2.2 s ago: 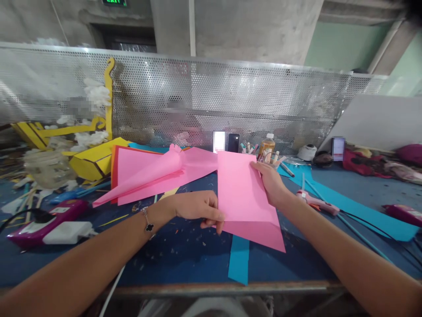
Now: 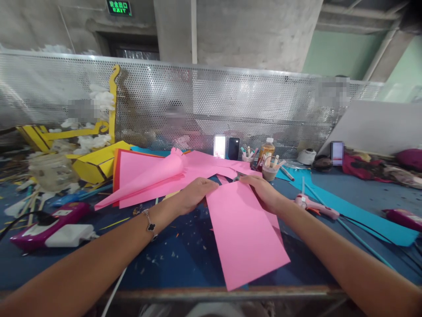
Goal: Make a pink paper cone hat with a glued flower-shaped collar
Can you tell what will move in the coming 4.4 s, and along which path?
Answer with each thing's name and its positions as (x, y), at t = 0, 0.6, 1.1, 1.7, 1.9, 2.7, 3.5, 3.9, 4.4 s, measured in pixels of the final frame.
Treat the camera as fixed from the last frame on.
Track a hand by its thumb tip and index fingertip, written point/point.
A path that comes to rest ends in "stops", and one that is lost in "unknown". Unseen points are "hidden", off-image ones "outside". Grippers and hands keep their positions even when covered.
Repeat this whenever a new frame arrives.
small pink paper sheet: (245, 231) (241, 251) (241, 252) (234, 209) (235, 205) (235, 182) (226, 164) (224, 163) (228, 162)
left hand: (222, 189)/(213, 199) (225, 202)/(218, 208) (228, 198)/(221, 205) (225, 195)/(225, 201) (225, 198)/(226, 202) (225, 190)/(221, 209) (223, 186)/(222, 203) (221, 187)/(222, 200) (216, 181)/(214, 194)

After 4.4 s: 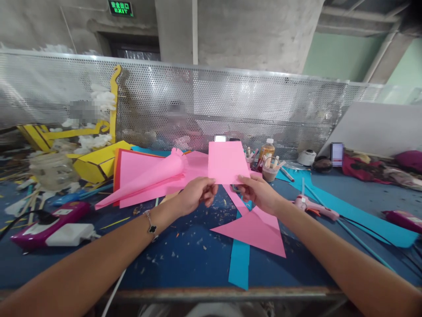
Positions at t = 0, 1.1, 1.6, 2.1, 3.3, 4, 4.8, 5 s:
small pink paper sheet: (228, 163) (233, 182) (237, 201) (247, 220) (241, 245) (245, 222) (244, 217) (244, 217)
left hand: (216, 182)/(215, 195) (220, 186)/(218, 197) (219, 187)/(218, 198) (221, 186)/(213, 198) (224, 196)/(217, 203) (220, 203)/(225, 194) (222, 213)/(225, 203) (222, 212)/(224, 203)

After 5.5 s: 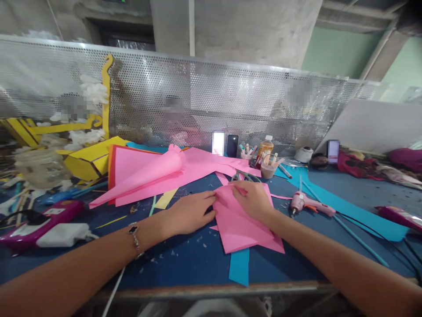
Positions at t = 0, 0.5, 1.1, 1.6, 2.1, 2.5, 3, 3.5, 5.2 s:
small pink paper sheet: (241, 218) (241, 217) (241, 215) (236, 222) (236, 225) stops
left hand: (217, 211)/(219, 203) (216, 210)/(217, 204) (225, 225)/(223, 205) (226, 227)/(219, 211) (215, 220)/(214, 206) (206, 193)/(210, 189) (206, 192)/(210, 194) (206, 192)/(208, 196) unknown

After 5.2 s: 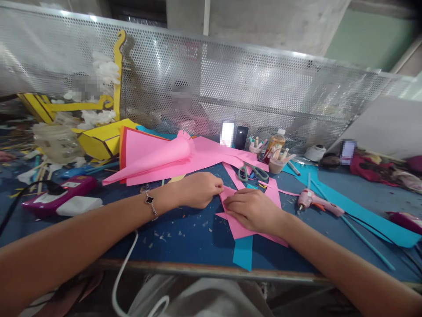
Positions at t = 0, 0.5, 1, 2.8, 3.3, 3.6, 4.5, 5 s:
right hand: (227, 209)/(226, 213) (228, 213)/(226, 214) (234, 198)/(228, 202) (229, 203)/(226, 195) (230, 204)/(221, 192) (231, 202)/(233, 198) (230, 205)/(232, 196) (231, 206)/(233, 201)

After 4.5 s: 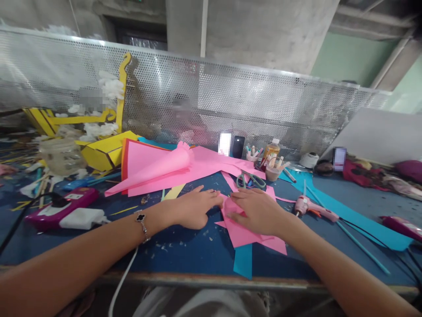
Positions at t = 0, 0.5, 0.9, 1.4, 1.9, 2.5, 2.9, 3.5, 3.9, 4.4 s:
left hand: (201, 215)/(220, 211) (202, 215)/(221, 211) (201, 214)/(221, 210) (201, 214)/(220, 212) (205, 212)/(221, 210) (235, 213)/(233, 211) (233, 213)/(232, 212) (234, 213)/(240, 211) (230, 217)/(241, 214) (233, 215)/(247, 210)
right hand: (229, 213)/(231, 204) (230, 214)/(231, 209) (236, 220)/(233, 202) (243, 219)/(235, 205) (238, 234)/(237, 203) (250, 226)/(248, 216) (246, 227)/(252, 214) (255, 230)/(247, 213) (269, 213)/(262, 220) (276, 220)/(253, 217)

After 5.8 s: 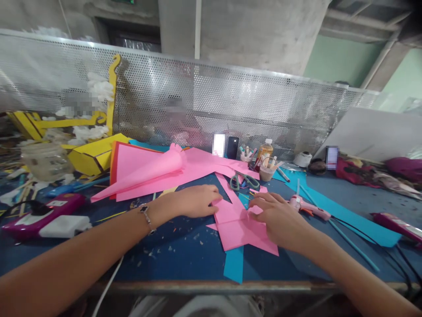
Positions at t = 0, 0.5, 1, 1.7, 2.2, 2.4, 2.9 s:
small pink paper sheet: (239, 224) (234, 216) (216, 150) (240, 159) (238, 162) stops
left hand: (219, 209)/(223, 209) (210, 217)/(206, 205) (210, 176)/(210, 168) (223, 187)/(215, 209) (217, 191)/(209, 207) (218, 190)/(210, 208) (213, 195)/(208, 209)
right hand: (270, 222)/(252, 223) (230, 188)/(223, 187) (233, 166)/(238, 161) (232, 168)/(245, 187) stops

